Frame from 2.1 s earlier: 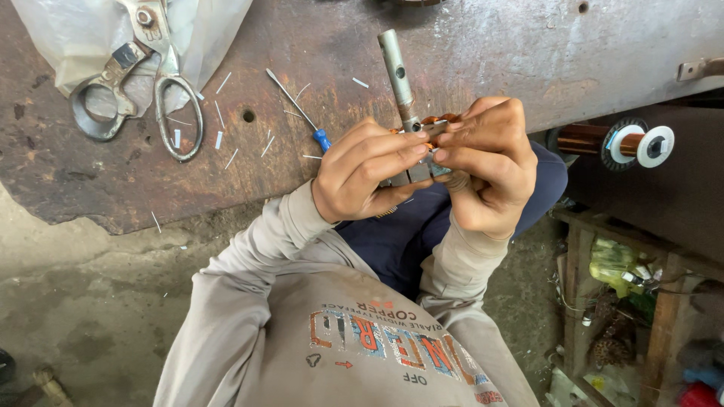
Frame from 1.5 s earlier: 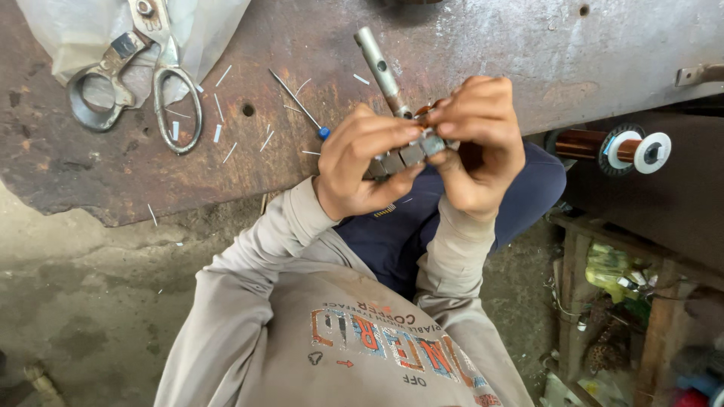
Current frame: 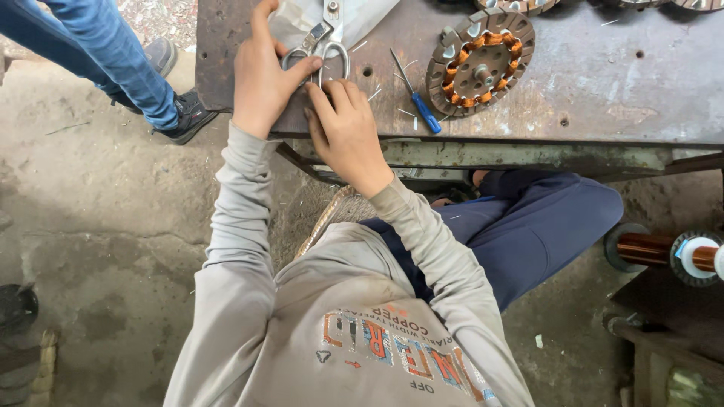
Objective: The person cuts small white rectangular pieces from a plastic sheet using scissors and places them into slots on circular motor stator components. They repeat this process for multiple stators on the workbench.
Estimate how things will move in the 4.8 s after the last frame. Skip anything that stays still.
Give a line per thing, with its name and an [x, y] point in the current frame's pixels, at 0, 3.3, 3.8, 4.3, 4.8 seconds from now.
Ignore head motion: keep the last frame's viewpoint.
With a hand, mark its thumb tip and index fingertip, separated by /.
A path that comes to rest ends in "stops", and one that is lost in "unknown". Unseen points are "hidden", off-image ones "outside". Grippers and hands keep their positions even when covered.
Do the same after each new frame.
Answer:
large metal scissors: [326, 32] [320, 148] [328, 149] [333, 148] [335, 154]
bunch of white plastic rectangles: hidden hidden [269, 54] [284, 61] [284, 61]
translucent plastic bag: [334, 17] hidden [317, 11] stops
right hand: [310, 113]/[310, 83] [288, 199]/[292, 193] [309, 199]/[311, 197] [327, 196]/[325, 199] [324, 197]/[324, 194]

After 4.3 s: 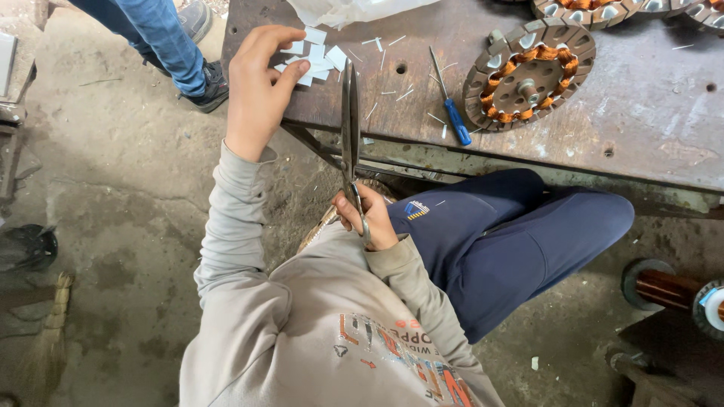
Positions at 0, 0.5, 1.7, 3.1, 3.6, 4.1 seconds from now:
large metal scissors: [351, 153] [352, 159] [347, 160] [350, 171] [355, 168] [358, 158]
small white plastic piece: hidden hidden [331, 109] [333, 149] [335, 145] [324, 125]
left hand: [302, 67]/[299, 37] [273, 77]/[271, 50] [330, 118]/[334, 117] [332, 157]/[343, 154] [335, 150]/[338, 146] [324, 140]/[337, 115]
right hand: [339, 200]/[336, 203] [335, 201]/[336, 197] [333, 205]/[347, 191] [330, 199]/[352, 190] [338, 192]/[360, 201] [338, 194]/[360, 201]

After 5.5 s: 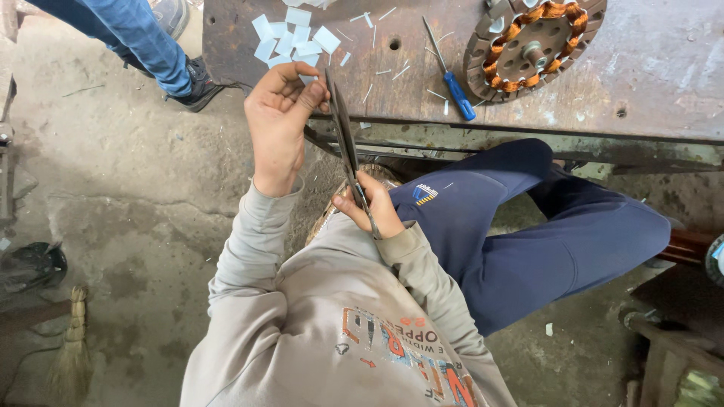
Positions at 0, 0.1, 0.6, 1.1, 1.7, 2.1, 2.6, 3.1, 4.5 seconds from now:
small white plastic piece: [309, 79] [311, 70] [324, 91] [345, 87] [351, 89] [348, 91] [325, 82] [308, 70] [347, 86]
left hand: [319, 86]/[313, 70] [311, 81]/[305, 63] [318, 94]/[311, 74] [342, 91]/[339, 71] [344, 89]/[339, 75] [341, 90]/[337, 72] [325, 83]/[314, 72] [324, 76]/[320, 54] [343, 88]/[339, 71]

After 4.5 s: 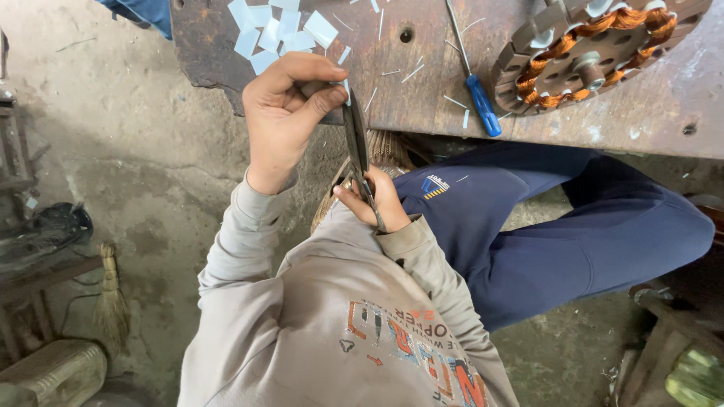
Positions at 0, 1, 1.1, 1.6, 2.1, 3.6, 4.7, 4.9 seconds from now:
large metal scissors: [359, 153] [357, 148] [356, 148] [356, 148] [361, 156] [397, 275] stops
small white plastic piece: [345, 92] [310, 88] [327, 88] [326, 76] [346, 96] [418, 188] [417, 189] [418, 203]
left hand: [341, 93]/[334, 75] [323, 96]/[317, 73] [325, 93]/[315, 75] [325, 85]/[311, 63] [334, 97]/[328, 81] [405, 198]/[411, 180] [418, 193]/[402, 190] [414, 195]/[403, 188]
right hand: [335, 192]/[356, 191] [337, 190]/[359, 192] [336, 190]/[359, 193] [334, 193]/[354, 186] [335, 191]/[356, 191] [430, 198]/[430, 186] [422, 195]/[429, 185] [419, 212]/[432, 191]

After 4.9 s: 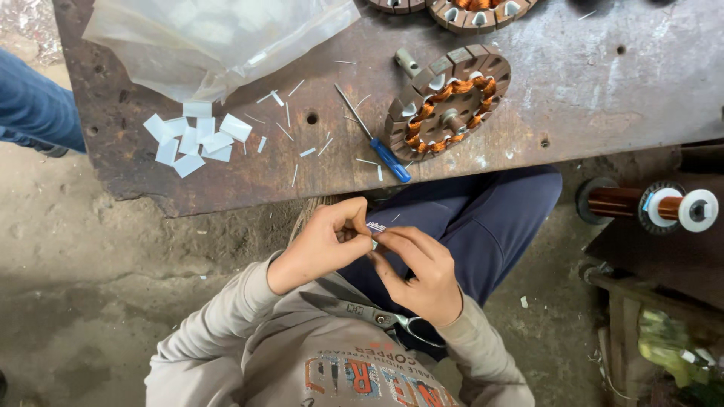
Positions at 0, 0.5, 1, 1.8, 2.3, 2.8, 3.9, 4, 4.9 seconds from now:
copper-wound stator with shaft: [449, 106] [440, 101] [450, 106] [451, 111] [430, 116] [434, 123] [445, 116] [446, 117] [448, 124]
small white plastic piece: [373, 243] [474, 57] [479, 91] [483, 108] [438, 119] [443, 132] [461, 120] [463, 121] [471, 131]
left hand: [368, 236]/[358, 234] [425, 80]/[429, 40] [424, 117]/[439, 77] [421, 119]/[442, 83] [434, 135]/[437, 81] [436, 147]/[441, 94] [432, 132]/[456, 81] [430, 137]/[458, 88] [435, 145]/[464, 102]
right hand: [376, 251]/[381, 231] [472, 68]/[489, 59] [475, 93]/[488, 86] [459, 119]/[512, 82] [446, 125]/[467, 81] [443, 140]/[470, 103] [452, 127]/[466, 127] [454, 129]/[468, 129] [452, 130]/[487, 126]

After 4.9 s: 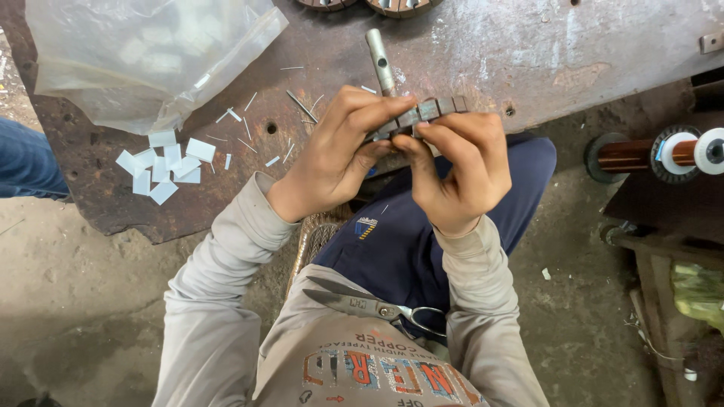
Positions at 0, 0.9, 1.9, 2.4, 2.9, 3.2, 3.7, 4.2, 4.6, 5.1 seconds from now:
copper-wound stator with shaft: [409, 120] [395, 139] [383, 90] [350, 128] stops
large metal scissors: [380, 310] [380, 310] [380, 310] [380, 310] [394, 302] [397, 298] [308, 229] [326, 225] [324, 240] [321, 236]
small white plastic piece: [416, 130] [398, 153] hidden hidden hidden hidden hidden hidden hidden hidden
small white plastic piece: hidden hidden hidden hidden [127, 168] [121, 179] [173, 261] [278, 234] [277, 230] [279, 224]
left hand: [391, 146]/[403, 101] [400, 165]/[383, 123] [361, 93]/[355, 51] [324, 126]/[271, 57] [135, 172]/[109, 161] [131, 188]/[109, 180] [182, 276]/[170, 269] [279, 241]/[273, 225] [276, 236]/[269, 223] [279, 230]/[270, 218]
right hand: [398, 130]/[429, 124] [397, 159]/[423, 127] [403, 90]/[455, 38] [409, 246]/[411, 240] [438, 331]/[430, 311] [437, 317]/[432, 306] [311, 276]/[322, 274] [309, 282]/[321, 249] [302, 261]/[316, 247] [311, 253]/[320, 245]

